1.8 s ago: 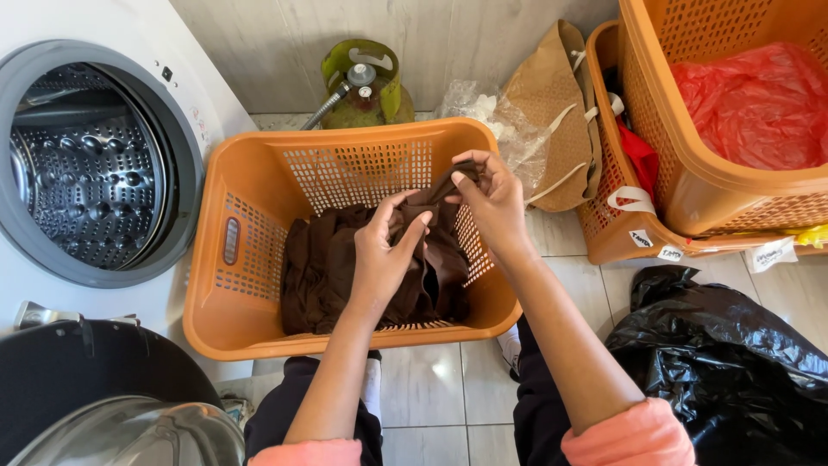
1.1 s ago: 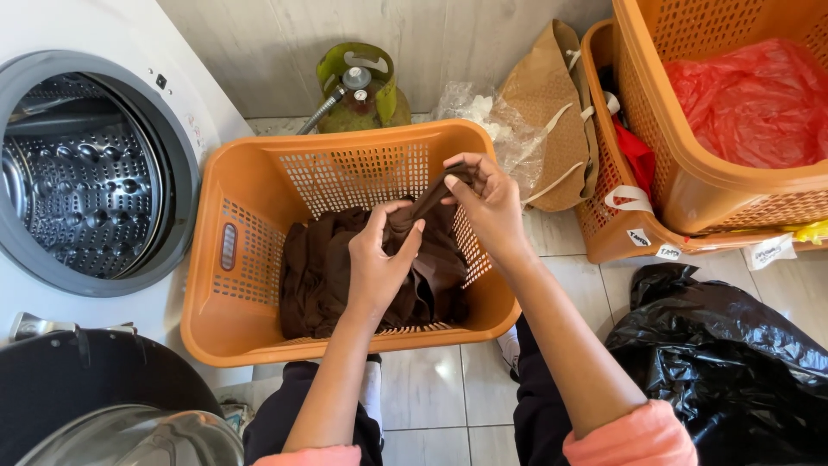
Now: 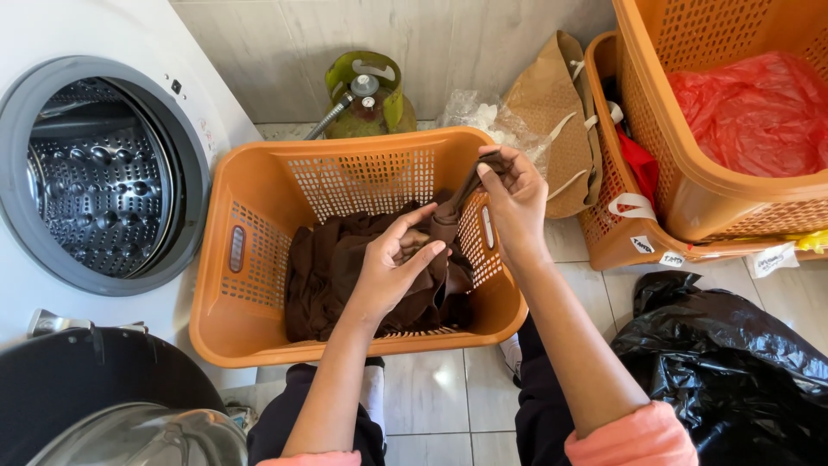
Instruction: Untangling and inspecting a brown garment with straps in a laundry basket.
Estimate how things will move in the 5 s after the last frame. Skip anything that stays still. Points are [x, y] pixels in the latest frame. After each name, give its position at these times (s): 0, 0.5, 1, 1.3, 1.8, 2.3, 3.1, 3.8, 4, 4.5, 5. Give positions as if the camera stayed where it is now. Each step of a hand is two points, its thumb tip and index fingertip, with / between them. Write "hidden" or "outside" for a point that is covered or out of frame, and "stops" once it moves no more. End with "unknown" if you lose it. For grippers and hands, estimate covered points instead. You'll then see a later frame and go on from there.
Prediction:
brown garment with straps: [395, 274] [391, 273] [377, 267] [366, 255] [390, 269] [372, 259] [359, 264] [375, 270] [384, 274] [376, 274] [376, 279]
left hand: [443, 249]/[433, 204] [427, 233]/[425, 211] [328, 199]/[326, 188] [257, 177]/[251, 163] [421, 243]/[395, 199] [304, 195]/[312, 189] [242, 203]/[261, 208] [320, 219]/[310, 223] [352, 229]/[340, 237] [328, 217]/[316, 234] [328, 233]/[305, 255]
right hand: [480, 166]/[481, 148] [450, 176]/[450, 157] [392, 285]/[402, 227] [410, 233]/[403, 228] [405, 210]/[392, 206] [403, 262]/[391, 232] [422, 236]/[416, 208] [457, 252]/[435, 230] [444, 282]/[409, 242] [402, 310]/[396, 305] [408, 247]/[391, 236]

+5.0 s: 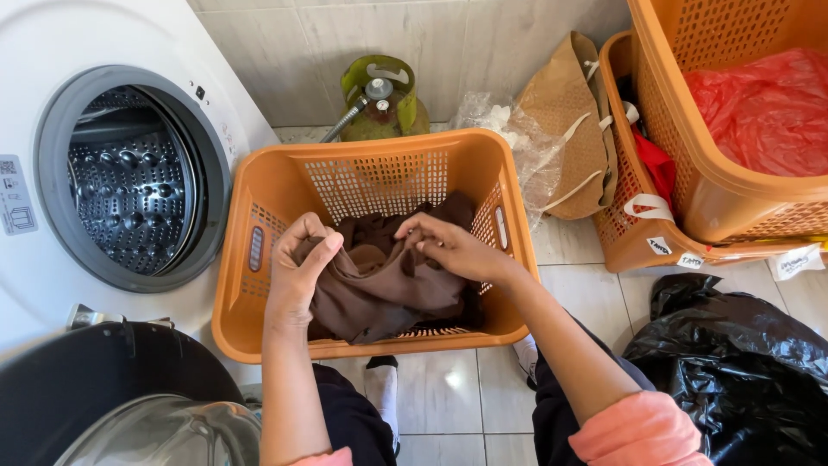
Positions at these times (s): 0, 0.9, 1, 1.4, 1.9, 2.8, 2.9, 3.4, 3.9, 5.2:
left hand: [339, 234]/[317, 255] [333, 244]/[307, 261] [333, 241]/[306, 259] [301, 215]/[288, 243] [260, 204]/[259, 237] [414, 257]/[416, 268] [410, 261]/[409, 275] [384, 259]/[381, 262] [379, 254]/[382, 260] [178, 225]/[196, 238]
right hand: [417, 247]/[399, 236] [411, 309]/[389, 291] [410, 312]/[391, 292] [407, 279]/[410, 272] [406, 303]/[405, 304] [427, 261]/[430, 270] [432, 258]/[436, 268] [436, 249]/[442, 257] [460, 203]/[470, 225] [500, 202]/[513, 213]

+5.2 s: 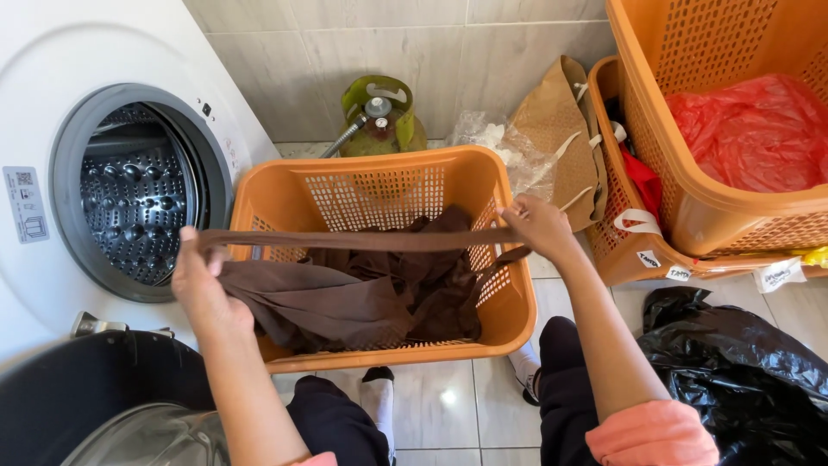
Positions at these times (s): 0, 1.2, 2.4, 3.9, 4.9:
brown garment with straps: [378, 291] [394, 291] stops
left hand: [188, 230]/[205, 242] [401, 285]/[412, 278] [390, 274]/[397, 285] [391, 275]/[405, 267] [393, 278]/[403, 280]
right hand: [497, 215]/[510, 225] [415, 273]/[413, 264] [406, 279]/[401, 264] [433, 275]/[406, 242] [418, 271]/[408, 263]

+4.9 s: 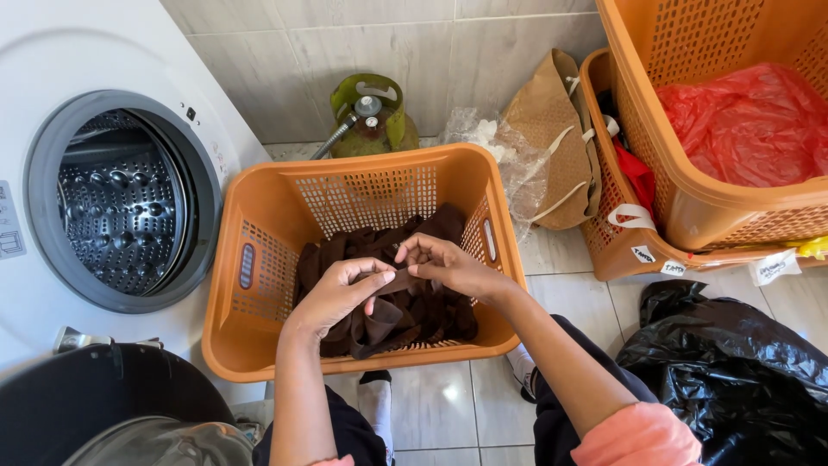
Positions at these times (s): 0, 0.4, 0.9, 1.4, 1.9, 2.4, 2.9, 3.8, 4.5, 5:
brown garment with straps: [388, 293] [386, 290] [391, 290] [386, 291] [390, 290] [389, 290] [387, 291] [388, 293] [381, 300] [371, 300]
left hand: [385, 279]/[396, 281] [390, 261]/[400, 260] [398, 251]/[410, 248] [405, 257]/[417, 240] [413, 266]/[427, 263] [415, 265]/[432, 250] [428, 266]/[441, 249] [421, 254]/[425, 256] [425, 265]/[432, 247] [425, 267]/[427, 259]
right hand: [411, 270]/[401, 263] [395, 291]/[387, 229] [447, 228]/[421, 221] [408, 243]/[370, 238] [404, 258]/[367, 251] [413, 259]/[380, 249] [421, 259]/[386, 256] [425, 237]/[401, 241] [393, 206]/[386, 204] [369, 205]/[373, 187]

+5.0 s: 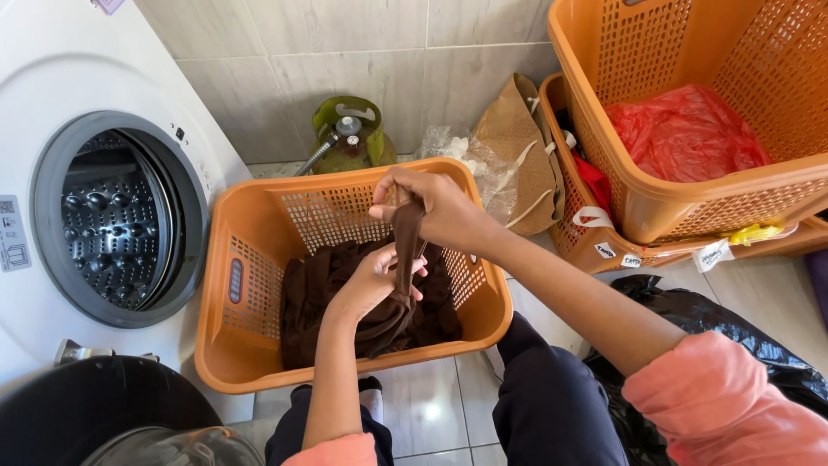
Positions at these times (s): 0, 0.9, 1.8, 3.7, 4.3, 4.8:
brown garment with straps: [376, 302] [376, 302] [380, 298] [389, 287] stops
left hand: [420, 272]/[421, 265] [414, 269]/[417, 267] [419, 268]/[423, 270] [417, 264]/[426, 288] [424, 265]/[429, 273] [370, 248]/[385, 265]
right hand: [377, 216]/[379, 201] [408, 133]/[394, 122] [416, 56]/[407, 54] unknown

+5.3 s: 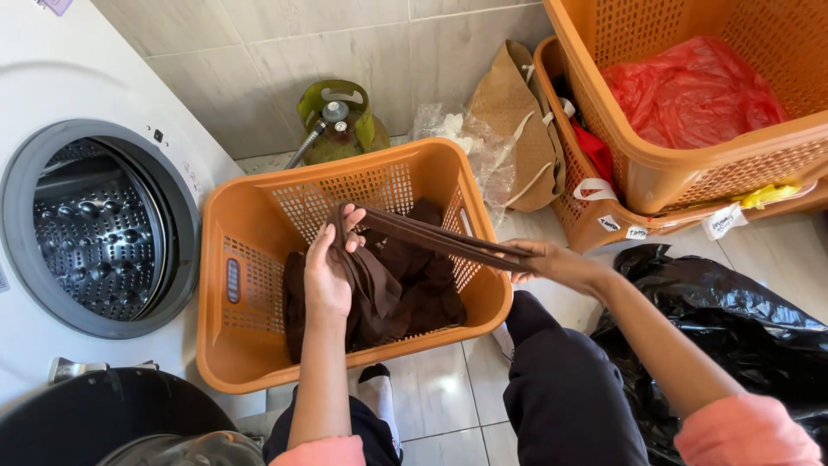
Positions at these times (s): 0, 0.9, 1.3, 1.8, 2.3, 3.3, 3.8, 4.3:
left hand: [333, 225]/[349, 207] [428, 250]/[430, 227] [424, 254]/[420, 219] [422, 258]/[421, 232] [400, 239]/[405, 230] [350, 220]/[357, 206] [390, 236]/[387, 221] [427, 253]/[415, 245]
right hand: [511, 265]/[491, 253] [403, 366]/[399, 348] [428, 214]/[421, 196] [420, 227]/[408, 220] [417, 232]/[406, 220] [386, 318]/[350, 267] [402, 244]/[397, 213] [424, 245]/[409, 213]

